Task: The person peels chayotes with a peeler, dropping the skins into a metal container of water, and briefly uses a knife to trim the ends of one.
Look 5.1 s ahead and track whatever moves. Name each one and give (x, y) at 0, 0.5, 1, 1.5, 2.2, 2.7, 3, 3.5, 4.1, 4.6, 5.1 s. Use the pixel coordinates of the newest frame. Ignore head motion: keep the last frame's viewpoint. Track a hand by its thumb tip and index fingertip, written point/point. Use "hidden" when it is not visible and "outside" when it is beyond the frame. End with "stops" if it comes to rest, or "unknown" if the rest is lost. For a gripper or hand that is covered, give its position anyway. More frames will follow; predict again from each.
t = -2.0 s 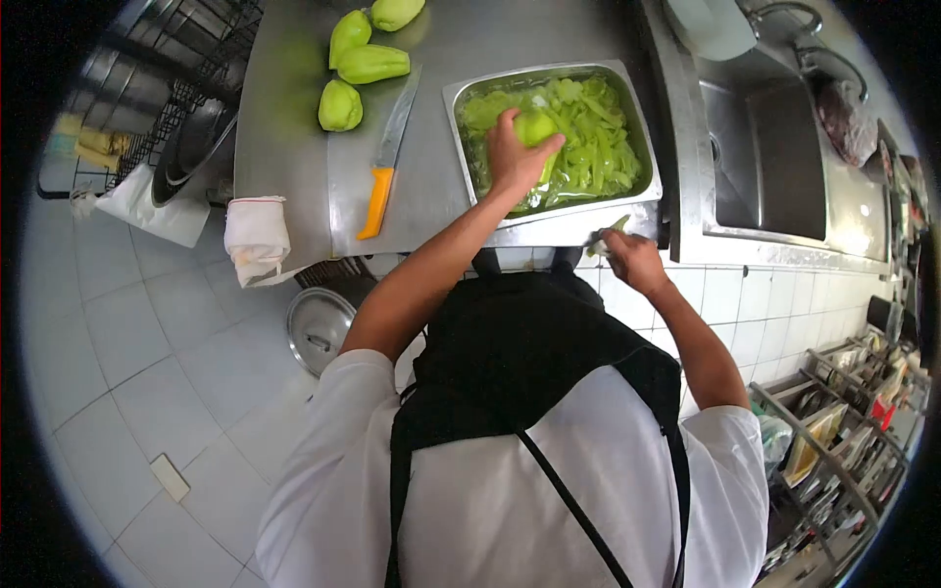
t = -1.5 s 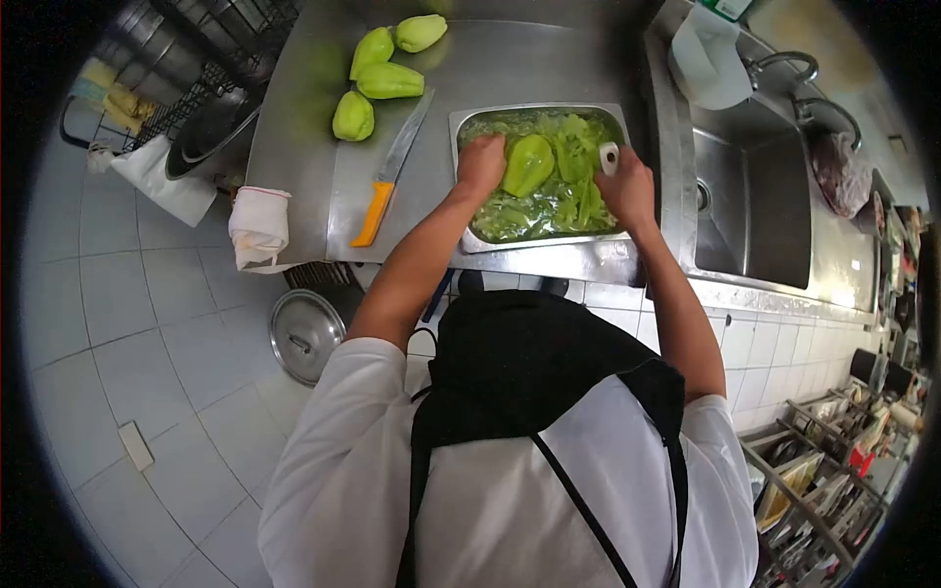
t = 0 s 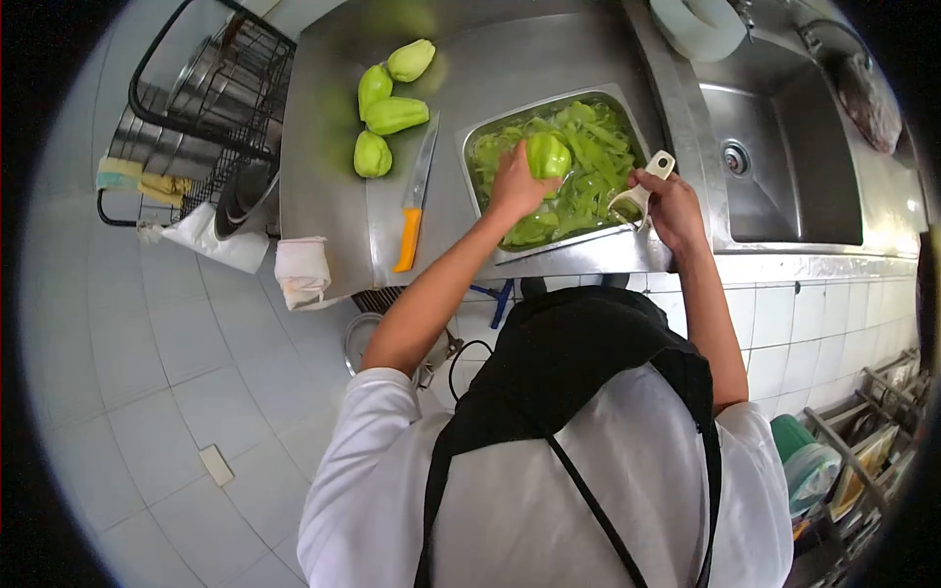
large green chayote: (547, 156) (542, 156) (549, 150) (556, 174) (567, 171) (547, 162) (554, 169) (556, 184) (552, 188) (561, 203) (540, 186)
white Y-shaped peeler: (643, 187) (623, 192) (597, 182) (621, 164) (618, 167) (608, 137) (595, 144) (586, 148) (580, 130) (610, 110) (578, 135)
left hand: (557, 181)/(522, 139) (571, 166)/(523, 131) (567, 141)/(533, 122) (527, 143)/(567, 144) (555, 141)/(584, 143) (520, 142)/(556, 136) (525, 146)/(565, 140) (530, 161)/(561, 154) (525, 169)/(555, 158) (535, 193)/(569, 185) (507, 171)/(544, 162)
right hand: (643, 170)/(640, 169) (620, 173)/(614, 174) (586, 158)/(584, 156) (601, 150)/(589, 138) (596, 144)/(590, 144) (615, 105)/(607, 110) (598, 113)/(593, 118) (586, 123)/(584, 131) (580, 103)/(580, 113) (598, 92)/(598, 103) (577, 100)/(575, 109)

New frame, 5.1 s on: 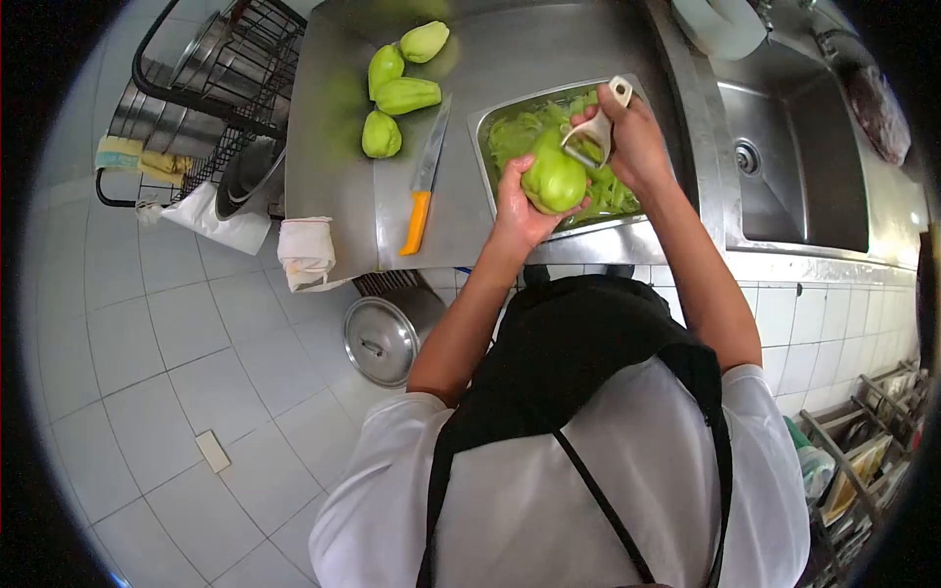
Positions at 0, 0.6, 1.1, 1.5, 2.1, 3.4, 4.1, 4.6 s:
large green chayote: (554, 172) (568, 186) (534, 176) (545, 165) (547, 152) (561, 159) (573, 172) (579, 183)
white Y-shaped peeler: (600, 122) (599, 117) (588, 110) (603, 112) (605, 131) (606, 140) (613, 149) (613, 152)
left hand: (526, 154)/(562, 147) (543, 162)/(574, 158) (505, 167)/(537, 155) (515, 155)/(543, 139) (517, 143)/(547, 126) (551, 154)/(566, 142) (561, 154)/(581, 146) (559, 164)/(588, 150)
right hand: (601, 87)/(598, 96) (597, 95)/(597, 105) (580, 112)/(595, 103) (604, 86)/(608, 85) (615, 104)/(607, 107) (617, 111)/(611, 113) (622, 116)/(622, 120) (617, 120)/(615, 124)

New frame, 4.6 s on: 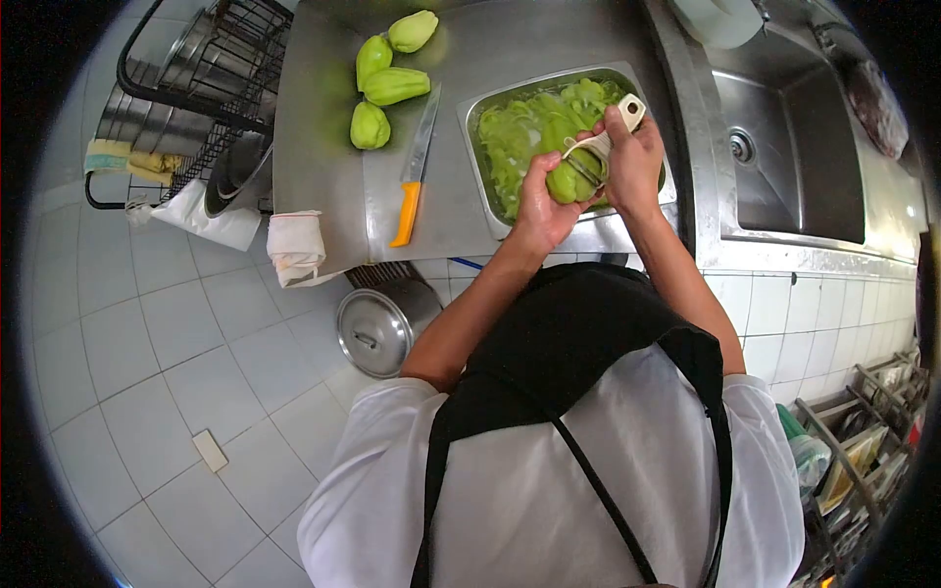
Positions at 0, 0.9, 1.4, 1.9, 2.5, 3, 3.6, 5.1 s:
large green chayote: (572, 172) (581, 166) (575, 159) (529, 122) (554, 135) (560, 150) (555, 150) (557, 137)
white Y-shaped peeler: (606, 140) (633, 117) (653, 113) (604, 158) (625, 150) (623, 150) (621, 132) (608, 126)
left hand: (551, 153)/(581, 139) (555, 154)/(592, 152) (549, 155)/(580, 140) (496, 122)/(528, 105) (481, 99)/(564, 96) (517, 123)/(560, 115) (528, 127)/(554, 120) (516, 114)/(567, 100)
right hand: (611, 108)/(609, 112) (641, 83)/(636, 93) (659, 82)/(657, 87) (576, 138)/(581, 128) (593, 181)/(595, 106) (600, 180)/(586, 115) (624, 104)/(615, 103) (616, 100)/(617, 95)

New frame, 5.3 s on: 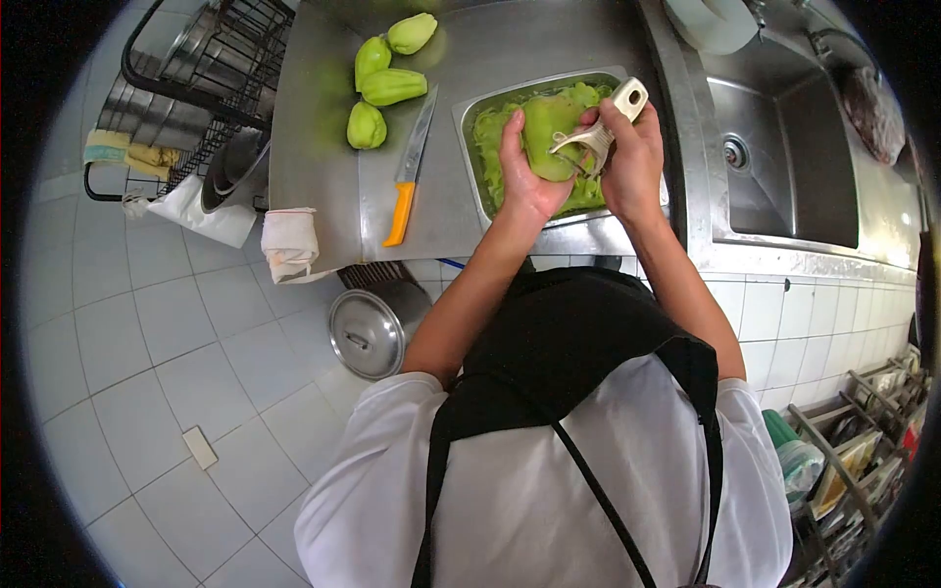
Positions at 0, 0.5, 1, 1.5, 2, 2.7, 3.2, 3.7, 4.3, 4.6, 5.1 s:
large green chayote: (553, 138) (559, 143) (566, 143) (567, 159) (553, 153) (538, 170) (535, 171) (534, 178) (532, 172) (542, 183) (533, 176)
white Y-shaped peeler: (601, 128) (612, 127) (610, 127) (611, 120) (600, 111) (573, 101) (566, 101) (572, 83) (579, 103) stops
left hand: (511, 111)/(561, 103) (532, 121)/(572, 107) (536, 114)/(573, 106) (541, 133)/(571, 120) (537, 138)/(559, 118) (522, 165)/(539, 143) (536, 169)/(543, 146) (527, 185)/(545, 151) (514, 176)/(542, 144) (524, 181)/(551, 150) (523, 165)/(545, 152)
right hand: (606, 102)/(612, 96) (619, 100)/(631, 96) (610, 98)/(625, 92) (610, 99)/(620, 97) (595, 89)/(606, 88) (563, 85)/(591, 82) (557, 86)/(580, 80) (560, 71)/(602, 60) (573, 70)/(584, 71) (565, 84)/(583, 77) (571, 111)/(597, 97)

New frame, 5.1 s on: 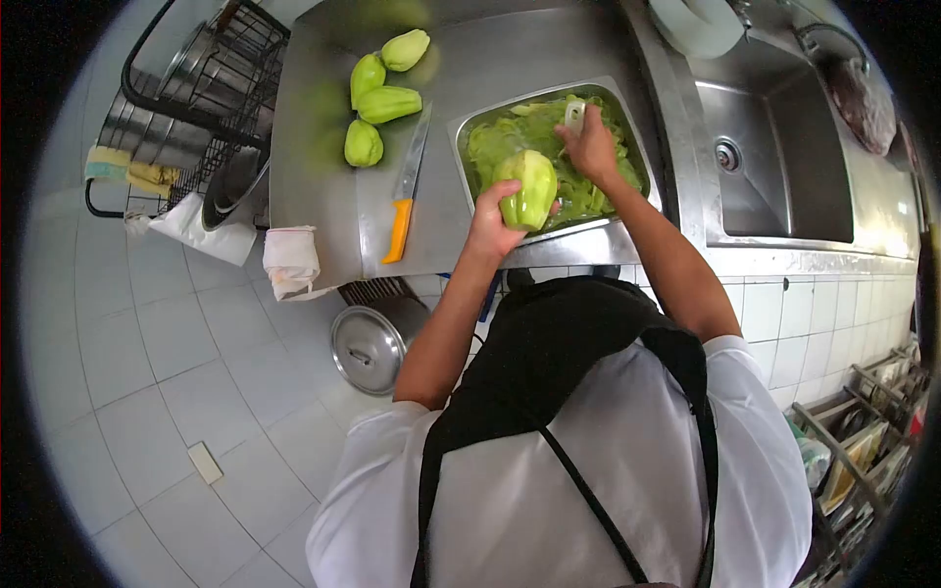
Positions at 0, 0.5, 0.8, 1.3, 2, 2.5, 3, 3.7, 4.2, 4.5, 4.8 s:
large green chayote: (526, 190) (536, 181) (537, 178) (532, 169) (535, 167) (539, 168) (543, 184) (522, 184) (521, 178) (523, 180) (528, 185)
white Y-shaped peeler: (573, 121) (570, 145) (576, 141) (562, 145) (560, 146) (561, 144) (564, 139) (571, 117) (547, 150) stops
left hand: (516, 180)/(538, 165) (504, 149)/(538, 147) (501, 153)/(540, 147) (501, 143)/(538, 135) (504, 149)/(542, 132) (509, 152)/(545, 138) (517, 163)/(548, 146) (488, 177)/(519, 159) (491, 165)/(524, 145) (497, 166)/(524, 149) (502, 168)/(529, 154)
right hand: (562, 124)/(587, 108) (572, 112)/(568, 118) (579, 108)/(572, 116) (561, 110)/(561, 113) (559, 106)/(558, 111) (558, 107)/(561, 112) (562, 105)/(565, 115) (557, 116)/(569, 113) (546, 111)/(545, 115) stops

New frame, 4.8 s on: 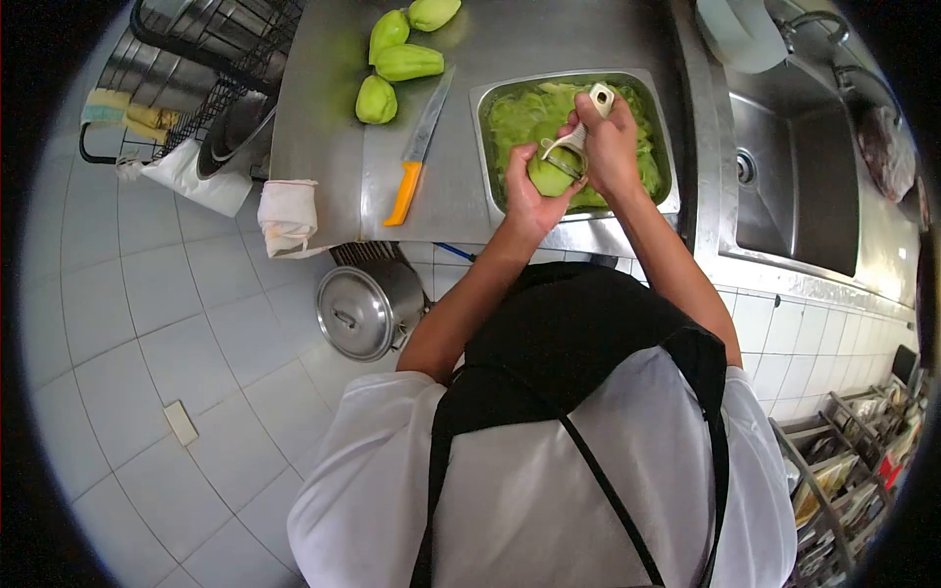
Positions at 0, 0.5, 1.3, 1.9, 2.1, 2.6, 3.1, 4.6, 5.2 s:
large green chayote: (554, 165) (556, 168) (563, 170) (552, 167) (543, 162) (563, 162) (561, 164) (534, 119) (576, 114)
white Y-shaped peeler: (579, 132) (580, 115) (588, 110) (626, 86) (604, 98) (581, 111) (627, 107) (611, 134) (645, 111)
left hand: (529, 142)/(559, 133) (530, 151)/(560, 137) (571, 166)/(570, 131) (549, 167)/(548, 131) (524, 146)/(548, 135) (568, 166)/(568, 131) (569, 184)/(559, 129) (543, 129)/(511, 89) (509, 69)/(578, 85)
right hand: (580, 93)/(582, 100) (576, 85)/(584, 91) (584, 96)/(609, 71) (603, 76)/(644, 61) (590, 100)/(623, 74) (579, 81)/(600, 71) (611, 97)/(646, 88) (593, 106)/(599, 112) (603, 99)/(598, 83)

